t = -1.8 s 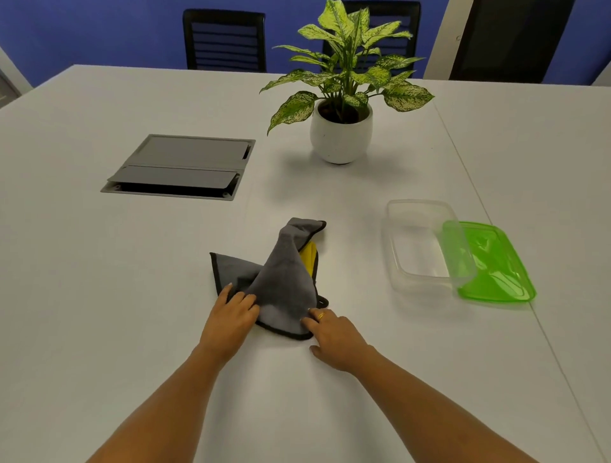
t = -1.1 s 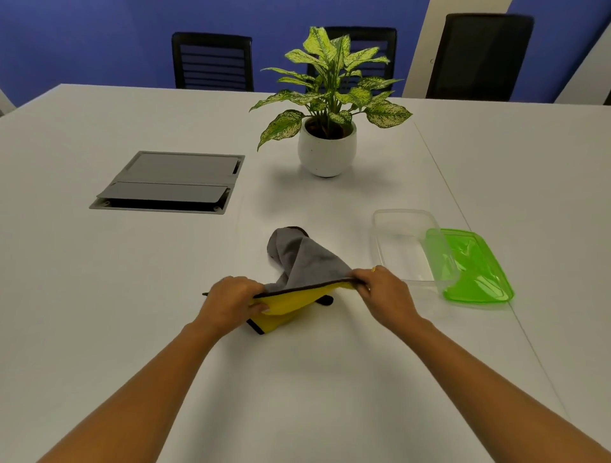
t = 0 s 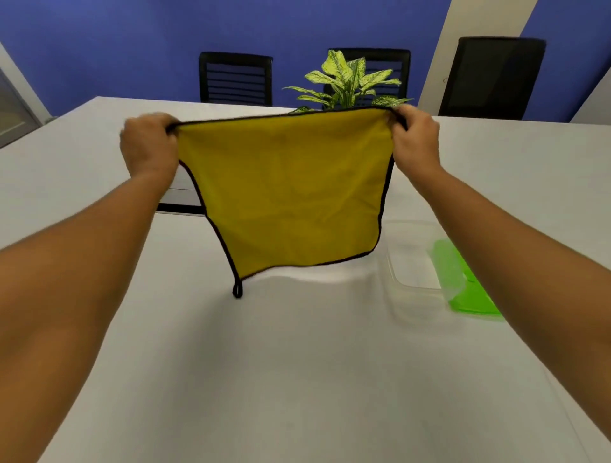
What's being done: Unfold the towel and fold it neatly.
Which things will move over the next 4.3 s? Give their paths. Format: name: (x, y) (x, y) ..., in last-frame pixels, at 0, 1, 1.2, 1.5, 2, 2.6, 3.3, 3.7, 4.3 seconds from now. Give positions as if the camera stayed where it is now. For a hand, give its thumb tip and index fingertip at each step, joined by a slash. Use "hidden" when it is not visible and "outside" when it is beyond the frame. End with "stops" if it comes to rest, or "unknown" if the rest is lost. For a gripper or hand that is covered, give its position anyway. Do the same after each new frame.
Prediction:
yellow and gray towel: (289, 191) (288, 317) (288, 323) (289, 319) (293, 326) (293, 315) (299, 298) stops
left hand: (163, 124)/(170, 114) (207, 379)/(212, 373) (219, 388)/(205, 389) (228, 419)/(223, 384) (199, 400)/(201, 395) (211, 296)/(218, 287) (234, 253)/(240, 250) (283, 289)/(275, 276) (290, 316)/(282, 294)
right hand: (391, 114)/(384, 107) (371, 375)/(359, 369) (363, 389)/(357, 378) (366, 364)/(359, 362) (369, 369)/(374, 376) (379, 296)/(378, 293) (375, 268)/(371, 272) (339, 278)/(338, 266) (352, 308)/(367, 293)

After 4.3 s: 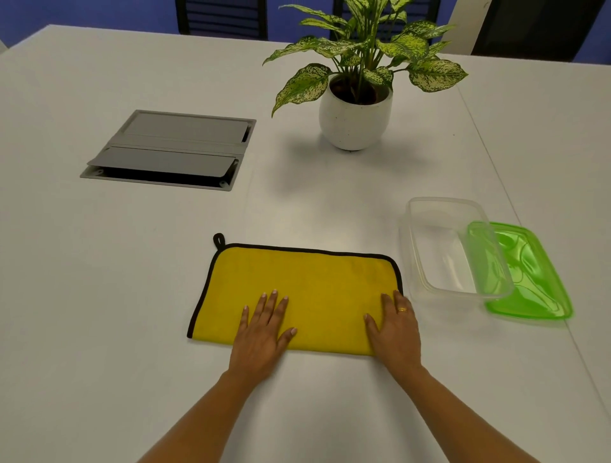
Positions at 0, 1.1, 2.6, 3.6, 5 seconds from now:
yellow and gray towel: (301, 299) (301, 295) (282, 305) (314, 313) (314, 315)
left hand: (292, 329)/(281, 291) (314, 296)/(317, 307) (280, 322)/(263, 284) (299, 325)/(283, 281) (262, 340)/(286, 317)
right hand: (367, 310)/(386, 290) (363, 260)/(368, 252) (311, 343)/(304, 309) (324, 317)/(335, 276) (369, 341)/(352, 316)

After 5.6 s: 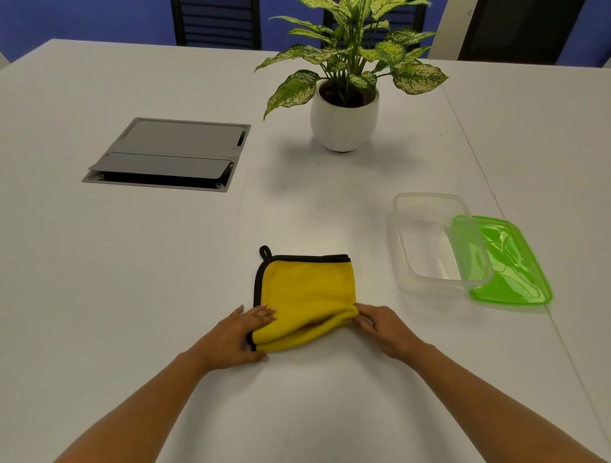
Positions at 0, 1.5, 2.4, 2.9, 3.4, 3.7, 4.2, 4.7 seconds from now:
yellow and gray towel: (305, 299) (308, 288) (308, 285) (305, 284) (305, 287) (303, 287) (304, 286) (307, 276)
left hand: (271, 353)/(277, 305) (266, 280)/(257, 286) (309, 296)/(292, 263) (304, 301)/(279, 268) (303, 320)/(279, 268) (294, 318)/(278, 268) (279, 309)/(277, 277) (271, 252)/(256, 236)
right hand: (353, 317)/(344, 309) (296, 310)/(294, 281) (315, 295)/(319, 268) (319, 296)/(321, 266) (326, 304)/(325, 265) (341, 299)/(325, 265) (343, 291)/(329, 270) (346, 254)/(355, 252)

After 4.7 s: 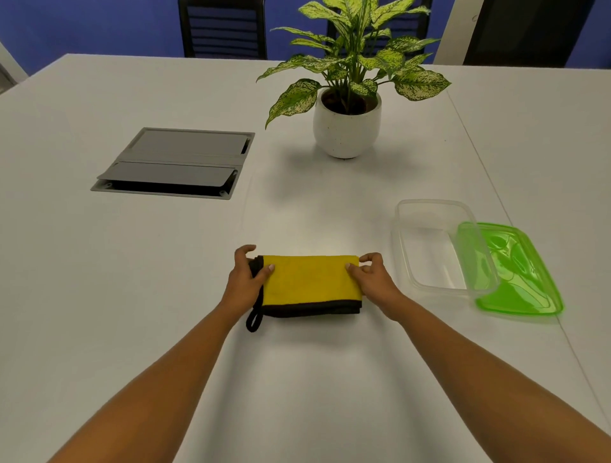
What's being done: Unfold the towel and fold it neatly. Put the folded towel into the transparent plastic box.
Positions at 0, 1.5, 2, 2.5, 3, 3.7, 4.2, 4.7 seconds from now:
yellow and gray towel: (306, 284) (304, 293) (286, 291) stops
transparent plastic box: (443, 248) (443, 248) (443, 248) (443, 248) (436, 271) (401, 318) stops
green plastic lid: (509, 267) (509, 267) (509, 267) (509, 267) (509, 267) (509, 267) (509, 267) (500, 316)
left hand: (271, 260)/(256, 244) (294, 308)/(276, 275) (274, 299)/(257, 273) (320, 305)/(312, 280) (350, 295)/(343, 280) (338, 302)/(338, 276) stops
right hand: (347, 262)/(356, 259) (328, 316)/(335, 279) (313, 318)/(314, 279) (394, 280)/(408, 254) (423, 317)/(419, 314) (462, 359)/(450, 345) (482, 334)/(486, 299) (496, 375)/(475, 364)

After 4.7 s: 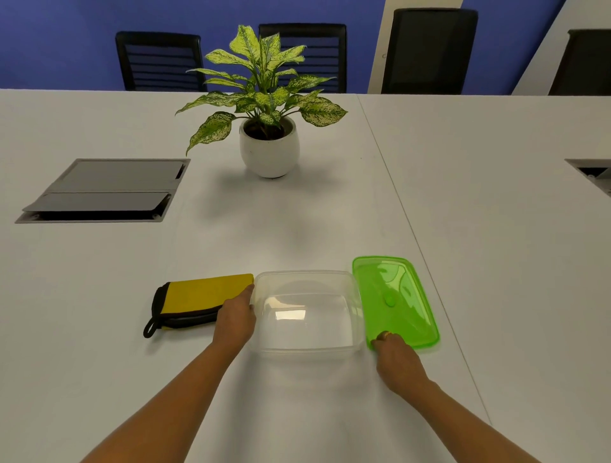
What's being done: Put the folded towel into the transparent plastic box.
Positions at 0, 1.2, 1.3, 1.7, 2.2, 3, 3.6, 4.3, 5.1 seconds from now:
yellow and gray towel: (200, 300) (205, 299) (205, 299) (207, 299) (203, 300) (233, 257) (317, 298) (313, 308) (308, 301)
left hand: (247, 300)/(250, 278) (161, 293)/(150, 289) (162, 296)/(146, 292) (178, 298)/(160, 304) (177, 295)/(155, 299) (195, 256)/(186, 258) (270, 296)/(256, 280) (274, 306)/(266, 279) (280, 316)/(286, 284)
right hand: (386, 349)/(374, 344) (249, 263)/(241, 265) (249, 265)/(245, 265) (233, 291)/(249, 278) (227, 290)/(239, 268) (270, 238)/(280, 233) (358, 283)/(359, 277) (362, 302)/(354, 270) (338, 303)/(327, 271)

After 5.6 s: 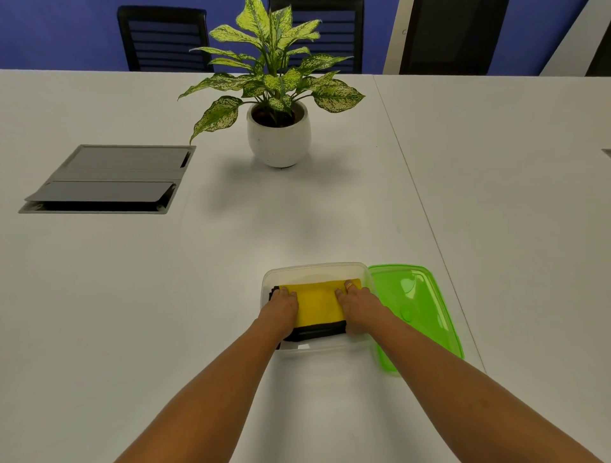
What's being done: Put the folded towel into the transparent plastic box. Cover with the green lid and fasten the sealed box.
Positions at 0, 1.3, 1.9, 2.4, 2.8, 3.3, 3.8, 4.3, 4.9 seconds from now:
green plastic lid: (412, 314) (412, 314) (413, 314) (416, 314) (396, 243) (311, 251) (306, 282) (314, 305) (313, 299)
left hand: (285, 319)/(291, 287) (295, 300)/(300, 282) (290, 310)/(282, 290) (280, 308)/(273, 289) (284, 302)/(275, 281) (272, 236)/(247, 213) (249, 257)/(252, 255) (265, 292)/(255, 286) (265, 284)/(255, 268)
right hand: (346, 321)/(337, 284) (360, 278)/(358, 278) (373, 335)/(381, 332) (381, 342)/(390, 336) (413, 262)/(412, 264) (360, 219)/(350, 224) (362, 252)/(360, 238) (365, 290)/(370, 280) (362, 284)/(367, 278)

